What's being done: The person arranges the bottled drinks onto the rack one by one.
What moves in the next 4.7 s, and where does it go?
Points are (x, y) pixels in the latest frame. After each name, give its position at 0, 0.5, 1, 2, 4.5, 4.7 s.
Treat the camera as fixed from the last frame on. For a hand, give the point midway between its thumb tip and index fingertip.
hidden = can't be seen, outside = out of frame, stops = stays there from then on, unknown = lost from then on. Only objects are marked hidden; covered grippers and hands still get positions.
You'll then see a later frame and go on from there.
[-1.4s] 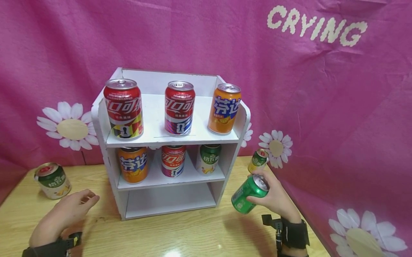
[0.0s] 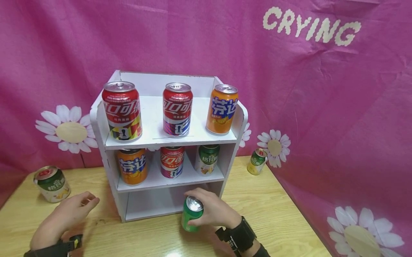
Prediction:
green Sprite can: (192, 213) (181, 209) (174, 206) (168, 200) (146, 201) (145, 200)
right hand: (189, 206) (179, 201) (172, 197) (167, 194) (150, 193) (151, 191)

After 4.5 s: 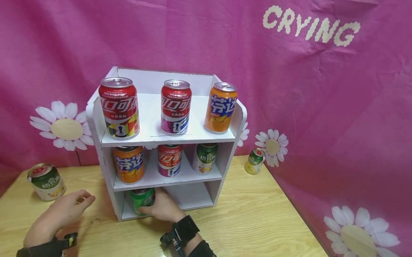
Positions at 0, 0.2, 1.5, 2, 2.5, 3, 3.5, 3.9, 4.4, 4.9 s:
green Sprite can: (142, 200) (142, 199) (141, 199) (139, 200) (139, 200) (138, 200) (137, 200) stops

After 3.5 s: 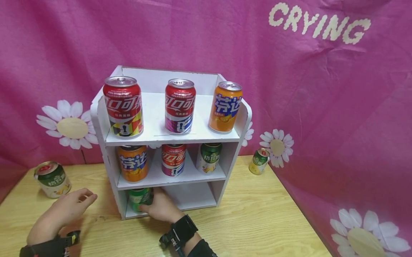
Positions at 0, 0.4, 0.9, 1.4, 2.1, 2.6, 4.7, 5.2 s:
right hand: (148, 190) (146, 188) (148, 190) (146, 189) (146, 188) (146, 188) (227, 207) (237, 192)

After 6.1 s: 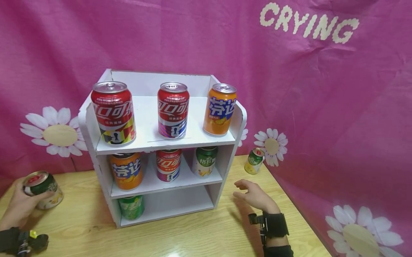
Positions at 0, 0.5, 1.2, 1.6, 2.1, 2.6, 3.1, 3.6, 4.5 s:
green and cream kvass can: (44, 190) (42, 193) (52, 190) (53, 190) (57, 202) (113, 210) (165, 224) (173, 211) (170, 201)
left hand: (56, 178) (54, 180) (59, 177) (66, 175) (78, 186) (131, 196) (178, 214) (183, 201) (175, 186)

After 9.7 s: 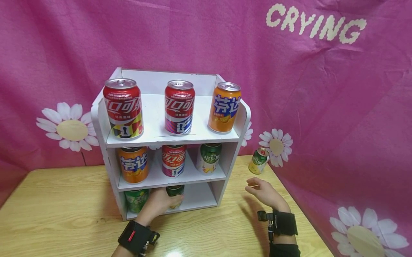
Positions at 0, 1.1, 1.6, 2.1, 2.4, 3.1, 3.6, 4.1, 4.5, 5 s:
left hand: (182, 186) (179, 178) (180, 183) (182, 185) (183, 184) (182, 181) (184, 187) (182, 182) (175, 190) (128, 209)
right hand: (247, 182) (247, 182) (247, 182) (247, 182) (247, 183) (247, 182) (248, 182) (251, 180) (263, 176) (265, 163)

